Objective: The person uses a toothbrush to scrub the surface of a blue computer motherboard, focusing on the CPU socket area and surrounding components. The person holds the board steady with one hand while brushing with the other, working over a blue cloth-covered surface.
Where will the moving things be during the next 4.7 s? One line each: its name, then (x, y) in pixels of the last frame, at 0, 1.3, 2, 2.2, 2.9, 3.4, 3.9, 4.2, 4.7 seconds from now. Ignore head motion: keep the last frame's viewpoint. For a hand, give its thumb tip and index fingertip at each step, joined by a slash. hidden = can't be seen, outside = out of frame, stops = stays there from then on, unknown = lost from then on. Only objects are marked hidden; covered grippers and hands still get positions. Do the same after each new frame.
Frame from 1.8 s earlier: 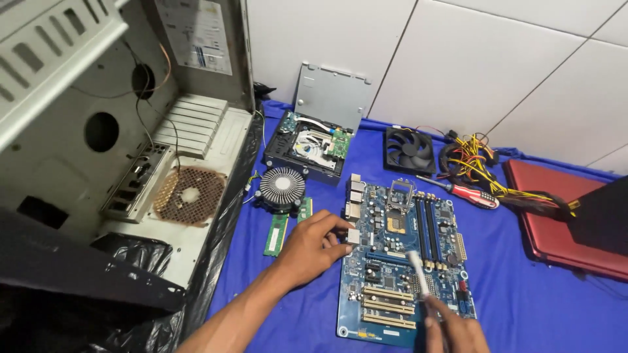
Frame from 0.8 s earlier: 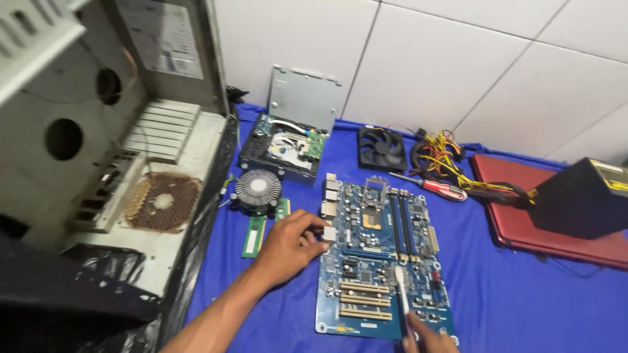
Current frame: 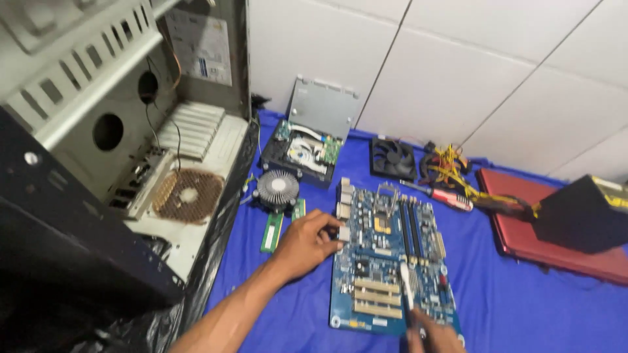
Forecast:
white and pink toothbrush: (409, 292) (409, 284) (443, 278) (442, 282) (431, 277) (401, 276) (382, 254) (377, 260) (379, 264)
right hand: (408, 328)/(410, 306) (419, 327)/(418, 298) (472, 288)/(459, 282) (462, 286)/(459, 283) (452, 274)/(453, 274) (422, 277)/(422, 273) (396, 254)/(401, 249) (393, 255)/(396, 251) (396, 257)/(397, 254)

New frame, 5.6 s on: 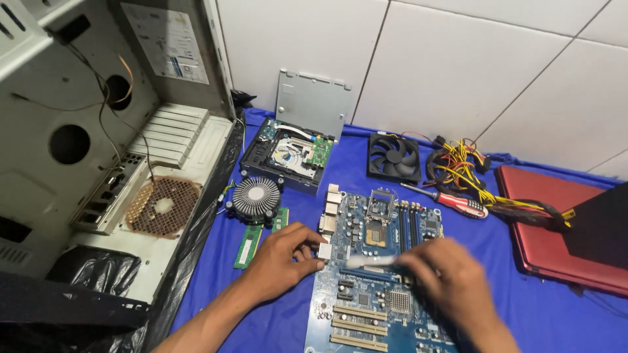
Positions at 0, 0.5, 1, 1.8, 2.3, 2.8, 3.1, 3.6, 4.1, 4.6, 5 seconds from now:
white and pink toothbrush: (381, 261) (390, 265) (410, 243) (412, 231) (404, 235) (408, 250) (405, 244) (405, 248) (421, 239) (438, 259) (438, 222)
right hand: (404, 262)/(409, 258) (413, 264)/(417, 259) (429, 250)/(436, 247) (430, 248)/(428, 231) (428, 250)/(422, 239) (436, 254)/(426, 250) (431, 251)/(423, 247) (434, 255)/(426, 250) (447, 248)/(439, 245) (457, 257)/(463, 259) (463, 234)/(463, 229)

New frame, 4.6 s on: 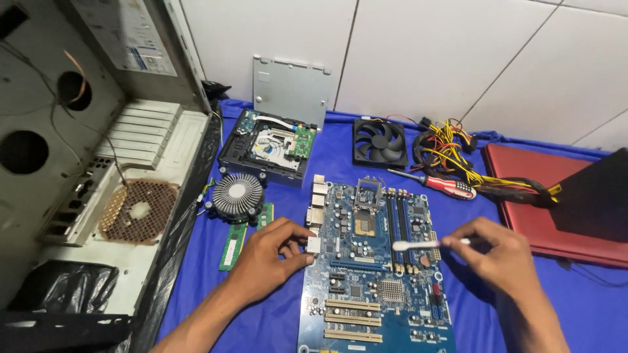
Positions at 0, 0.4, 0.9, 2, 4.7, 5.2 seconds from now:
white and pink toothbrush: (427, 244) (426, 206) (430, 207) (438, 252) hidden hidden
right hand: (446, 241)/(453, 242) (451, 217)/(451, 212) (461, 219)/(457, 213) (465, 259)/(471, 264) unknown

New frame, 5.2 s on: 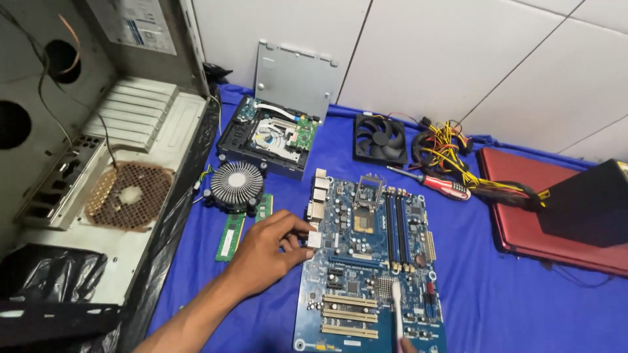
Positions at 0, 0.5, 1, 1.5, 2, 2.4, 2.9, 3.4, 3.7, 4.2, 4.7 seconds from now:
white and pink toothbrush: hidden (387, 313) (424, 300) (420, 271) (420, 270) (401, 290) (409, 277) (412, 251) (438, 230) (414, 204) (437, 229)
blue computer motherboard: (370, 263) (371, 263) (370, 268) (369, 269) (372, 264) (369, 265) (369, 267) (372, 261) (387, 244) (384, 211) (389, 212)
left hand: (311, 252)/(311, 237) (310, 251)/(310, 237) (309, 253)/(308, 238) (309, 255)/(308, 241) (310, 254)/(309, 239) (309, 253)/(308, 239) (308, 255)/(307, 239) (319, 249)/(314, 234) (326, 232)/(323, 216) (330, 199)/(327, 183) (331, 215)/(329, 177)

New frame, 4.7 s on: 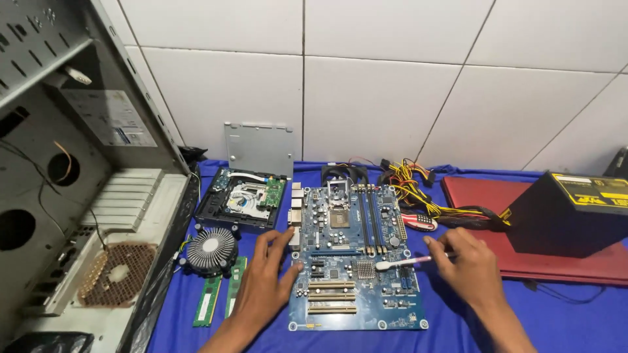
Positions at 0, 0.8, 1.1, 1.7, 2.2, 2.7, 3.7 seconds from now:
white and pink toothbrush: (406, 262) (395, 266) (391, 266) (388, 278) (397, 265) (393, 270) (391, 269)
left hand: (300, 265)/(291, 230) (337, 322)/(335, 281) (336, 322)/(334, 283) (337, 323)/(333, 283) (336, 323)/(333, 282) (336, 322)/(334, 282) (313, 319)/(323, 266)
right hand: (429, 243)/(443, 252) (410, 261)/(425, 263) (410, 258)/(421, 264) (403, 258)/(416, 264) (423, 242)/(438, 257) (418, 247)/(434, 263) (420, 249)/(436, 265)

